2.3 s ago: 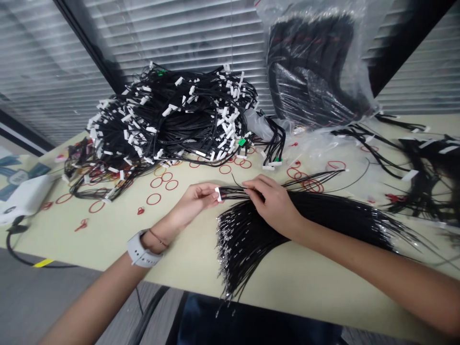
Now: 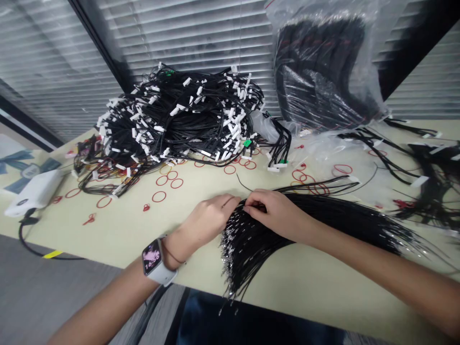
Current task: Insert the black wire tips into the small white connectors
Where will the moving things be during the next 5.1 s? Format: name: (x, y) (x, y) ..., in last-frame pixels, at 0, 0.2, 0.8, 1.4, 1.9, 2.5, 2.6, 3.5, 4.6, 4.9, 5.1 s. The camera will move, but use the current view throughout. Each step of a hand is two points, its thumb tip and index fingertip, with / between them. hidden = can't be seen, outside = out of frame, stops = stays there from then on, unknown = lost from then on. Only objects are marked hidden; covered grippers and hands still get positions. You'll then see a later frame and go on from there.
small white connector with black wires: (241, 201) (234, 202) (231, 200) (230, 200) (230, 200) (230, 201) (230, 200) (229, 202) stops
left hand: (231, 209)/(243, 205) (233, 203)/(243, 202) (234, 202)/(238, 196) (235, 201)/(239, 197) (234, 202)/(237, 197) (235, 202)/(237, 198) (236, 201)/(238, 198) (235, 202)/(237, 200) stops

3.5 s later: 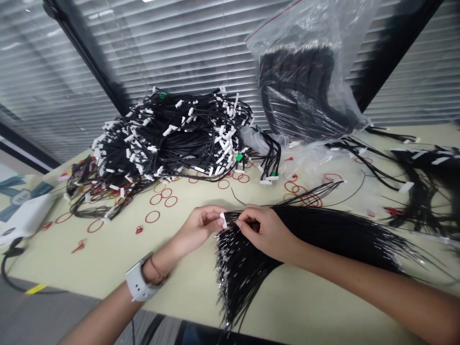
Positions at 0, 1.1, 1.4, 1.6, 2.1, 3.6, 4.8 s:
small white connector with black wires: (224, 220) (225, 222) (226, 222) (225, 223) (228, 225) (234, 213) (228, 214)
right hand: (241, 221)/(241, 229) (239, 222)/(241, 231) (239, 223)/(242, 231) (239, 224)/(241, 231) (236, 225)/(240, 233) (243, 214)/(239, 221) (244, 218)/(232, 220)

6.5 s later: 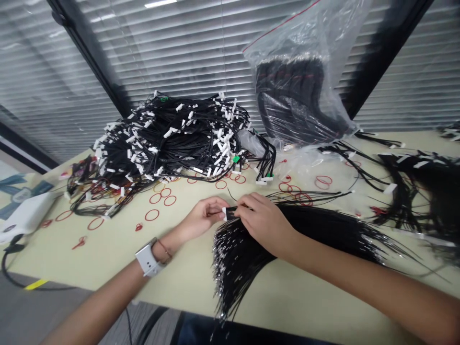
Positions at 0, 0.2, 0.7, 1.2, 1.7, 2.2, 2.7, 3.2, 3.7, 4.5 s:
left hand: (229, 216)/(230, 209) (225, 213)/(226, 206) (224, 212)/(224, 205) (225, 213)/(226, 205) (226, 215)/(227, 206) (228, 216)/(230, 208) (224, 210)/(225, 201) (227, 214)/(229, 204) (228, 214)/(230, 206) (229, 216)/(231, 207)
right hand: (241, 215)/(236, 221) (235, 250)/(234, 249) (238, 214)/(237, 222) (236, 209)/(236, 213) (234, 210)/(234, 217) (235, 212)/(234, 219) (245, 209)/(237, 212) (240, 210)/(233, 200) (237, 211)/(232, 201) (238, 217)/(231, 208)

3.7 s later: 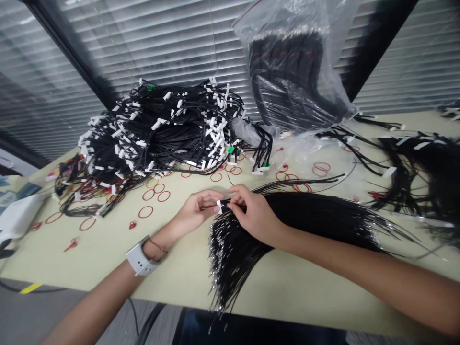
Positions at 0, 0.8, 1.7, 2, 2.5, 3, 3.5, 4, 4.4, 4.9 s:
right hand: (232, 204)/(227, 194) (234, 210)/(226, 201) (235, 205)/(226, 194) (234, 207)/(225, 201) (234, 207)/(228, 206) (234, 207)/(228, 207) (236, 203)/(231, 194) (234, 204)/(229, 195) (234, 206)/(226, 200) (239, 201)/(229, 203)

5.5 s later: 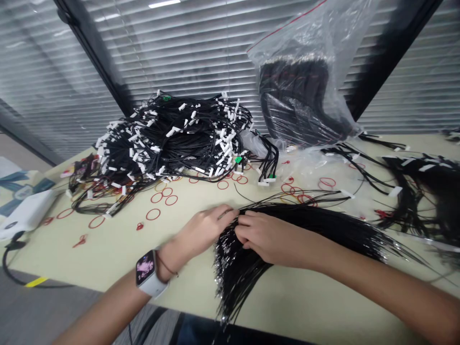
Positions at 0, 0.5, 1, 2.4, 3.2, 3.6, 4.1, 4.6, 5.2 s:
small white connector with black wires: (238, 213) (236, 212) (227, 210) (225, 211) (225, 213) (226, 217) (227, 219) (229, 220) (225, 213)
left hand: (225, 221)/(239, 213) (227, 220)/(239, 214) (222, 214)/(236, 203) (227, 214)/(230, 202) (227, 216)/(232, 205) (229, 219)/(233, 208) (231, 222)/(235, 209) (231, 221)/(237, 208) (228, 215)/(231, 202)
right hand: (247, 240)/(248, 247) (241, 233)/(245, 237) (242, 211)/(241, 216) (240, 222)/(242, 228) (242, 219)/(243, 226) (241, 221)/(243, 228) (241, 221)/(243, 229) (238, 220)/(238, 228) (247, 205)/(243, 210)

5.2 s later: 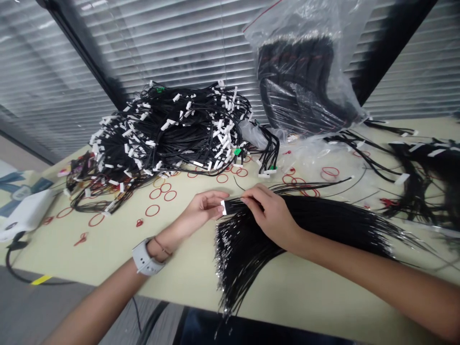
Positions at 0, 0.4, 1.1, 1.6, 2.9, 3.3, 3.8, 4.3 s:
small white connector with black wires: (224, 207) (226, 208) (226, 209) (227, 210) (228, 214) (228, 214) stops
left hand: (227, 209)/(230, 196) (229, 209)/(231, 196) (229, 212)/(232, 199) (231, 212)/(234, 200) (232, 216)/(236, 202) (232, 216)/(236, 202) (232, 216)/(236, 201) (233, 220)/(238, 202)
right hand: (246, 198)/(243, 203) (240, 207)/(233, 205) (242, 210)/(236, 205) (243, 211)/(235, 207) (238, 211)/(235, 205) (237, 212)/(235, 206) (235, 213)/(235, 208) (237, 213)/(236, 222)

